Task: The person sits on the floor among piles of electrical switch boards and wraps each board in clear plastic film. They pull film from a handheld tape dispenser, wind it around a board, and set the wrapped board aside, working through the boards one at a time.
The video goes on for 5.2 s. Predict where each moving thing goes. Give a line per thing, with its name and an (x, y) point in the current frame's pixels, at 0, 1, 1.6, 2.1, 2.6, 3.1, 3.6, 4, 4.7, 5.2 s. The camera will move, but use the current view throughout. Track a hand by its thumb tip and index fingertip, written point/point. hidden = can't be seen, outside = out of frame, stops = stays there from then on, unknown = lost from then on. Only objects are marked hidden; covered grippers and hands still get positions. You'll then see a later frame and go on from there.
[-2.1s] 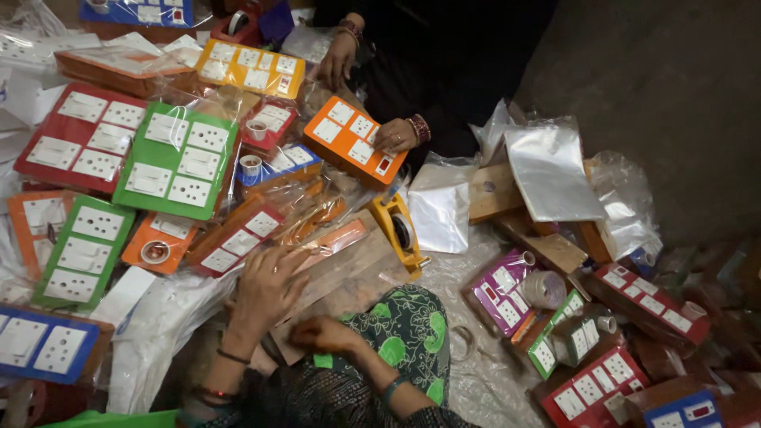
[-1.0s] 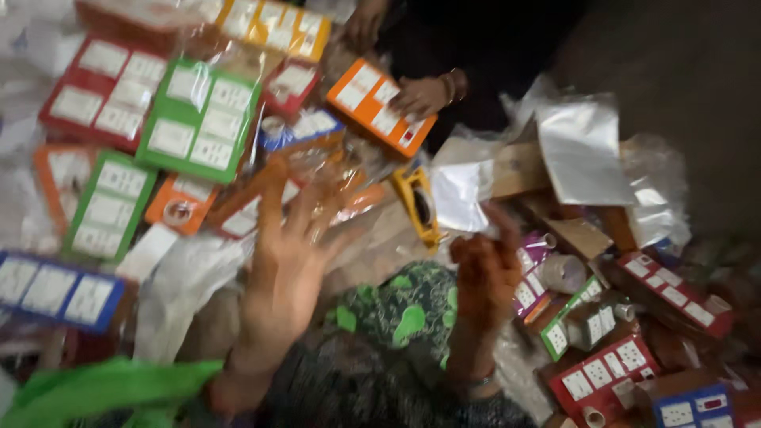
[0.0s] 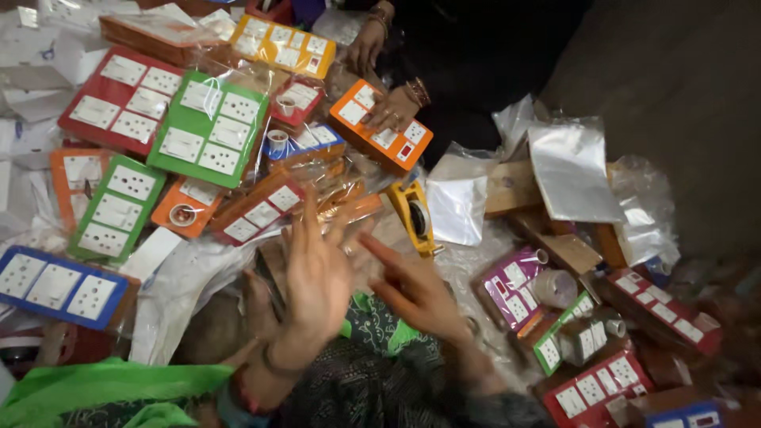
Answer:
orange wooden switch board in clear plastic: (354, 212) (354, 212) (337, 215) (340, 218) stops
left hand: (294, 230)/(310, 189) (393, 381)/(400, 348) (310, 244)/(320, 217) (310, 252)/(319, 222) (308, 252)/(319, 225) (308, 248)/(320, 226) (309, 245)/(323, 222) (313, 252)/(324, 224) stops
right hand: (375, 289)/(369, 236) (322, 323)/(312, 305) (514, 233)/(522, 200) (463, 203)/(469, 194) (377, 268)/(369, 248) (322, 303)/(337, 282) (371, 258)/(380, 233) (431, 230)/(431, 213) (414, 206)/(419, 187) (406, 224)/(408, 205)

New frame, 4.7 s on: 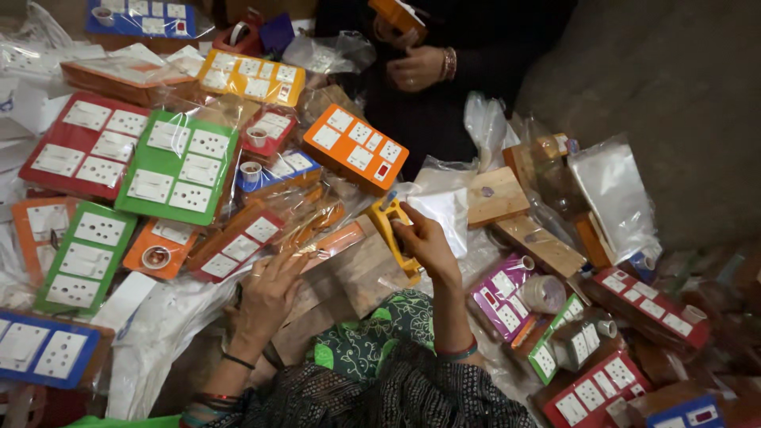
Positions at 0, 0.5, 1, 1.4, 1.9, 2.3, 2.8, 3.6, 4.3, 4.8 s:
orange wooden switch board in clear plastic: (325, 247) (326, 247) (325, 249) (322, 248) (322, 248) (322, 241) (319, 241) (340, 247) (346, 239) (337, 249)
left hand: (299, 283)/(305, 254) (300, 284)/(303, 253) (301, 283)/(303, 253) (303, 285)/(278, 260) (302, 286)/(277, 267) (308, 270)/(311, 236) (298, 266)/(299, 239) (333, 279)/(300, 241) (325, 276)/(335, 250) (281, 270)/(266, 238)
right hand: (395, 225)/(400, 205) (390, 243)/(391, 223) (377, 263)/(379, 244) (562, 225)/(543, 229) (390, 279)/(383, 259) (435, 232)/(435, 226) (421, 244)/(417, 246) (384, 256)/(380, 250) (347, 266)/(356, 263) (584, 247)/(571, 209)

